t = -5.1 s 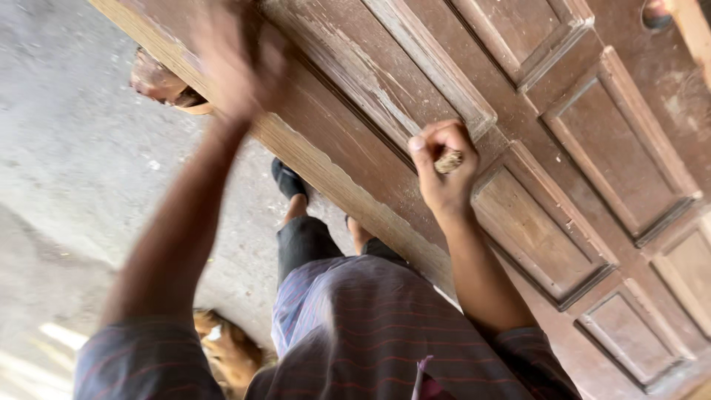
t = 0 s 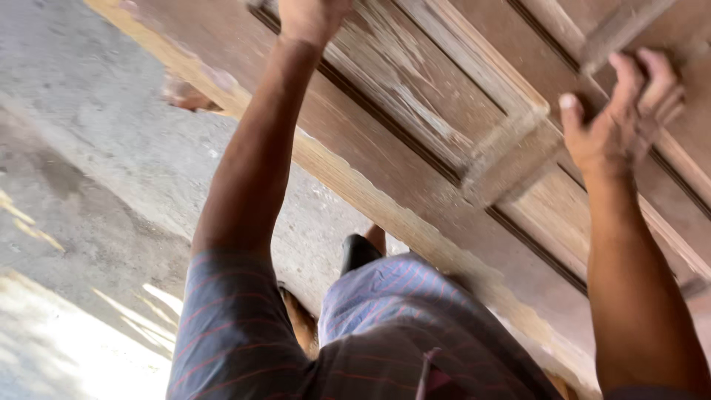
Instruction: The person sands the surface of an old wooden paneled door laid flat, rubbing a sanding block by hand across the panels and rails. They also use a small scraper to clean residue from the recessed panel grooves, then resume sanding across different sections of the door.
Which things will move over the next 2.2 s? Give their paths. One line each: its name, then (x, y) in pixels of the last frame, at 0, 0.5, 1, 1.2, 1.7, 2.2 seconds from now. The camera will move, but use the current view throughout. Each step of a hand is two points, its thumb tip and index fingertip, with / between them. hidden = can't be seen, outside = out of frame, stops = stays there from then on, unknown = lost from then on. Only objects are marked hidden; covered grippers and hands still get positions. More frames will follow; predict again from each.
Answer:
small fiber scrubbing brush: hidden (402, 22) (331, 6) (368, 46) (457, 143) (519, 78)

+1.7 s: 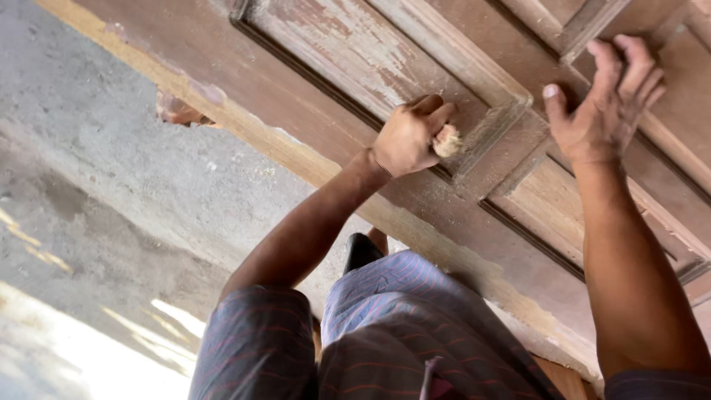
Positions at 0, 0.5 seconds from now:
small fiber scrubbing brush: (446, 140) (504, 71)
left hand: (426, 84)/(427, 74) (455, 89)/(458, 80)

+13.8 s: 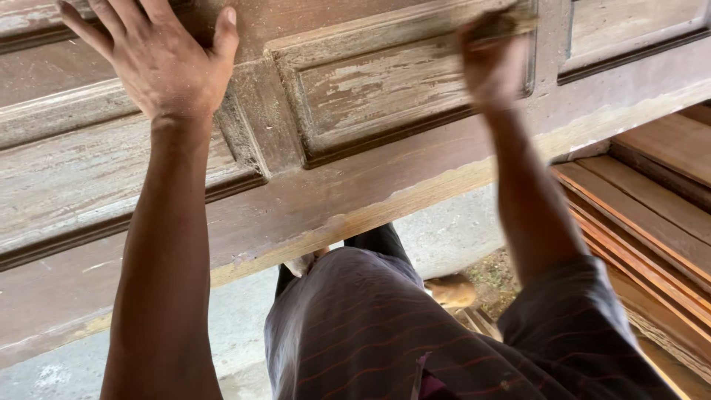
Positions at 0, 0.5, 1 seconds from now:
small fiber scrubbing brush: (498, 26) (534, 4) (361, 69)
right hand: (503, 12)/(484, 25) (492, 5)/(488, 15) (417, 38)/(402, 40)

